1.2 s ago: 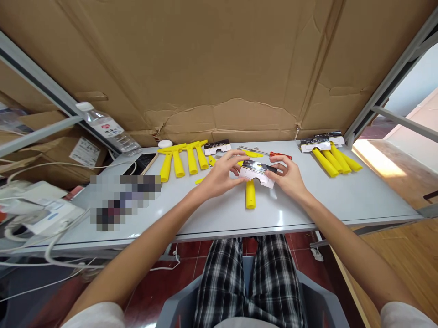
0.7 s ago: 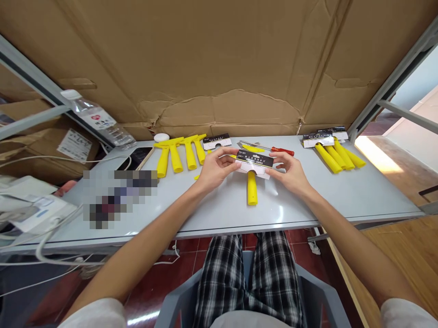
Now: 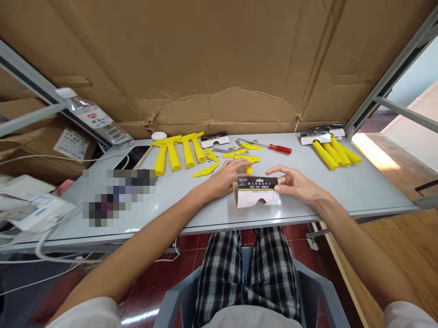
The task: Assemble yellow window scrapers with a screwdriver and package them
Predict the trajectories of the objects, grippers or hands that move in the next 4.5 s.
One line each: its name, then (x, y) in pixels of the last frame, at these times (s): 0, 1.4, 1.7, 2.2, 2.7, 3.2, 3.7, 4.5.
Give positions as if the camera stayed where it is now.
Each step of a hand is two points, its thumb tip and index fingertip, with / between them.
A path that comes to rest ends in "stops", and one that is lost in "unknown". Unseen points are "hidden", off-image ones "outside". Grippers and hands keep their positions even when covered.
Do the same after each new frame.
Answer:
black and white packaging card: (258, 191) (256, 197) (257, 190) (258, 188) (252, 175) (247, 168) (245, 165) (244, 164)
assembled yellow scraper: (249, 169) (251, 182) (252, 180) (257, 200) (254, 194) (252, 192) (251, 188) (253, 188)
left hand: (245, 182)/(254, 178) (249, 185)/(258, 182) (240, 178)/(256, 172) (253, 203)/(262, 196) (245, 186)/(251, 180) (242, 174)/(244, 168) (241, 171)/(244, 165) (226, 188)/(227, 181)
right hand: (270, 188)/(263, 176) (268, 188)/(268, 181) (269, 182)/(270, 174) (257, 206)/(259, 198) (262, 212)/(257, 204) (262, 215)/(258, 207) (258, 212)/(256, 204) (261, 184)/(260, 173)

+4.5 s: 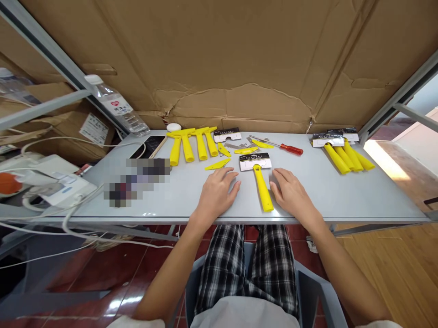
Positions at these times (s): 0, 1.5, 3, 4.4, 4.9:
black and white packaging card: (255, 161) (255, 161) (338, 140) stops
assembled yellow scraper: (262, 185) (262, 185) (351, 162) (353, 155) (353, 155)
left hand: (237, 183)/(238, 176) (243, 185)/(238, 170) (242, 186)/(237, 171) (220, 143)/(219, 144) (220, 146)/(221, 143)
right hand: (272, 182)/(271, 172) (267, 176)/(269, 170) (342, 146)/(342, 142) (280, 148)/(281, 146) (287, 152)/(281, 145)

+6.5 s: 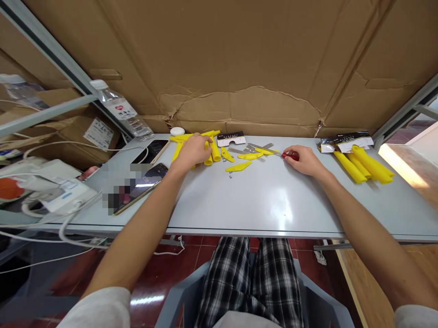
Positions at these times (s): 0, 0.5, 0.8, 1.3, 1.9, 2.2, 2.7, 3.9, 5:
yellow scraper handle: (207, 153) (247, 161) (259, 176) (269, 187) (266, 191) (265, 191) (257, 196) stops
metal scraper blade: hidden hidden hidden hidden hidden hidden hidden (270, 148) (258, 153)
yellow clamp plate: (238, 167) (238, 167) (238, 167) (239, 168) (245, 165) (246, 160) hidden (241, 162) (241, 162)
left hand: (211, 148)/(212, 143) (237, 162)/(243, 161) (256, 182)/(261, 185) (242, 171)/(241, 168) (238, 168)/(240, 169) (239, 161)/(241, 164) (250, 175)/(255, 173) (238, 162)/(239, 161) (242, 156)/(245, 149)
right hand: (287, 158)/(283, 154) (287, 158)/(282, 153) (276, 168)/(267, 158) (274, 172)/(263, 173) (274, 173)/(258, 176) (272, 171)/(257, 171) (268, 170)/(261, 172) (272, 160)/(267, 155) (269, 153)/(271, 146)

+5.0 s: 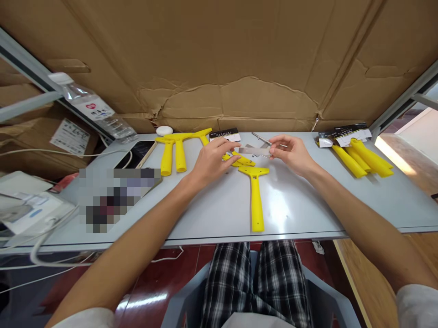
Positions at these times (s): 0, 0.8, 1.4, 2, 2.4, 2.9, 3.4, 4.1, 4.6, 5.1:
yellow scraper handle: (256, 199) (256, 199) (256, 199) (265, 202) (268, 206) (268, 207) (269, 207) (266, 212) (269, 210) (268, 208)
metal scraper blade: (255, 151) (254, 165) (254, 167) (258, 170) (258, 172) (254, 167) (256, 173) (258, 177) stops
left hand: (238, 155)/(240, 147) (243, 165)/(245, 164) (244, 171)/(248, 166) (245, 175)/(248, 172) (249, 181)/(252, 173) (237, 164)/(237, 162) (247, 186)/(251, 178) (248, 181)/(252, 181) (249, 182)/(248, 181) (248, 181)/(247, 182)
right hand: (267, 152)/(269, 143) (263, 165)/(264, 165) (263, 168)/(263, 169) (269, 177)/(262, 171) (269, 172)/(264, 168) (269, 167)/(265, 162) (267, 177)/(263, 172) (268, 186)/(263, 180) (266, 183)/(261, 179) (266, 182)/(259, 169)

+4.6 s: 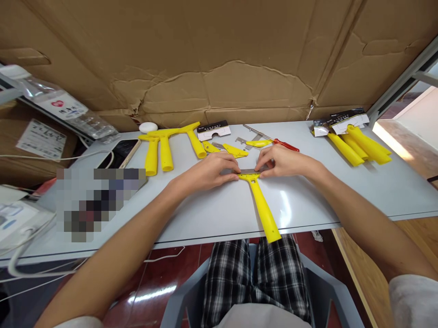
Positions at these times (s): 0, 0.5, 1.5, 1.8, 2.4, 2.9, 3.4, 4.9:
metal scraper blade: (248, 171) (252, 170) (249, 169) (251, 164) (250, 156) (246, 159) stops
yellow clamp plate: (211, 148) (211, 148) (211, 148) (211, 148) (211, 148) (211, 148) (211, 148) (211, 139)
left hand: (240, 177)/(239, 177) (239, 176)/(239, 177) (241, 173)/(240, 175) (239, 172)/(240, 174) (239, 173)/(239, 176) (238, 172)/(240, 175) (232, 165)/(238, 162) (209, 137)/(217, 135)
right hand: (259, 177)/(254, 174) (259, 176)/(252, 163) (261, 174)/(258, 172) (262, 173)/(260, 173) (261, 155)/(257, 159) (261, 146)/(260, 159) (261, 146)/(260, 159) (259, 160)/(259, 162)

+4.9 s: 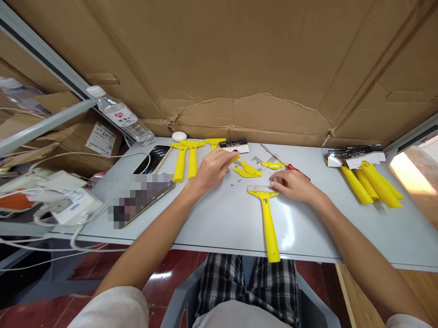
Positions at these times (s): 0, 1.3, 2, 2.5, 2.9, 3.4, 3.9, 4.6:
yellow clamp plate: (233, 159) (261, 180) (262, 188) (265, 190) (263, 190) (264, 192) (261, 192) (262, 188)
left hand: (232, 158)/(239, 155) (254, 181)/(251, 177) (252, 188)/(253, 184) (253, 189)/(253, 190) (251, 194)/(252, 189) (253, 193)/(255, 192) (253, 193)/(253, 190) (251, 188)/(250, 190)
right hand: (271, 183)/(271, 183) (277, 179)/(277, 185) (277, 190)/(275, 190) (278, 192)/(277, 193) (276, 194)/(273, 190) (273, 196)/(268, 196) (273, 195)/(266, 195) (276, 192)/(270, 192)

